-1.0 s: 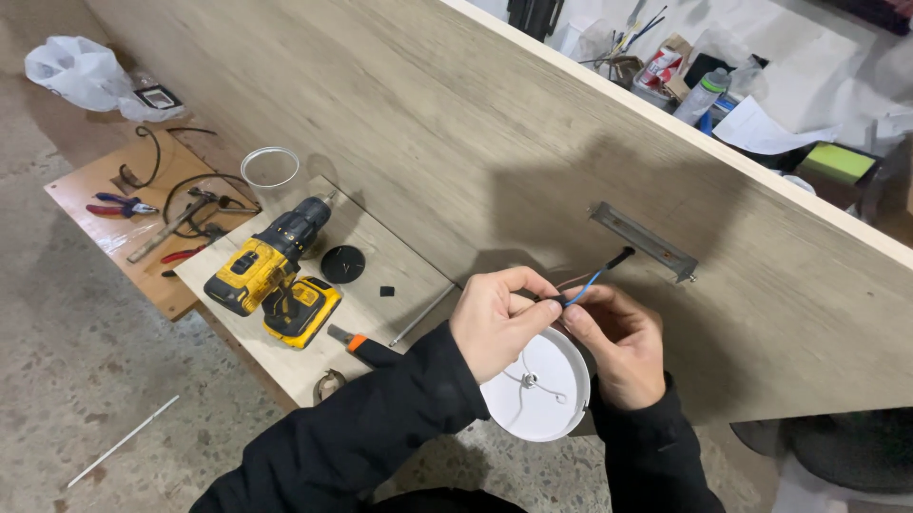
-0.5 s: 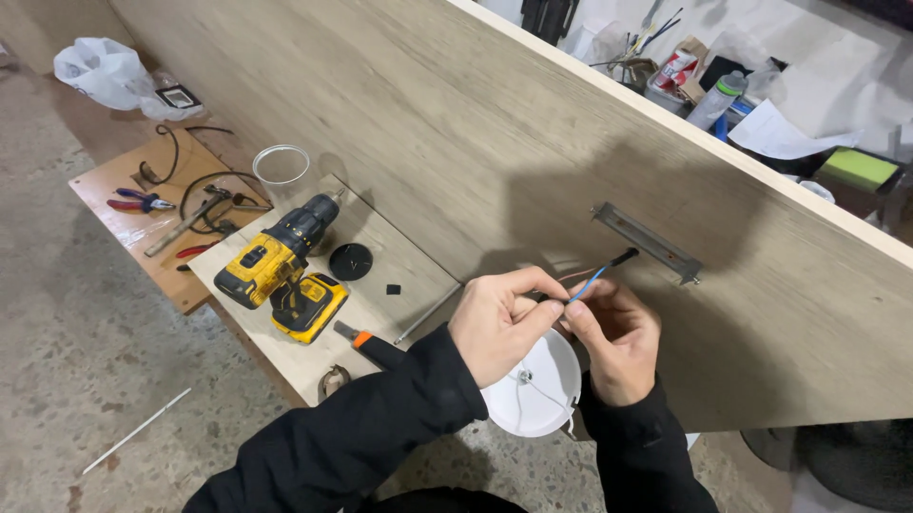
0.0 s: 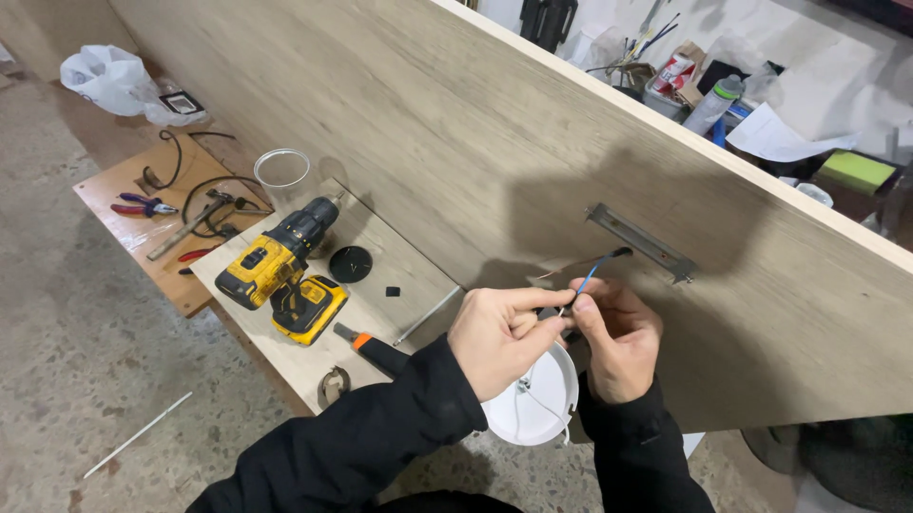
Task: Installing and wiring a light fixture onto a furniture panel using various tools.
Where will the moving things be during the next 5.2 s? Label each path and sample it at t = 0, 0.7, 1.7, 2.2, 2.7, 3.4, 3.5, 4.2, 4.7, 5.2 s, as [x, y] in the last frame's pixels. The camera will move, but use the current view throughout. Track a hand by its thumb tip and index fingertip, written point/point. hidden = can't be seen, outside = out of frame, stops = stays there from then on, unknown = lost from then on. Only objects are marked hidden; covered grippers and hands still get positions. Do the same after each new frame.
piece of black electrical tape: [558, 311] [554, 312] [559, 310] [568, 301] stops
left hand: [560, 321]/[574, 297] [557, 321]/[573, 294] [550, 319]/[564, 312] [559, 312]/[559, 317] [562, 309]/[559, 314] [566, 308]/[563, 317] [564, 306]/[564, 315] [557, 302]/[556, 314] [559, 300]/[562, 310] [561, 306]/[566, 316]
right hand: [583, 300]/[581, 287] [575, 295]/[572, 288] [571, 304]/[560, 294] [581, 308]/[570, 297] [583, 309]/[574, 300] [579, 299]/[573, 298] [578, 301]/[570, 295] [569, 301]/[568, 297] [579, 301]/[570, 283] [575, 295]/[567, 291]

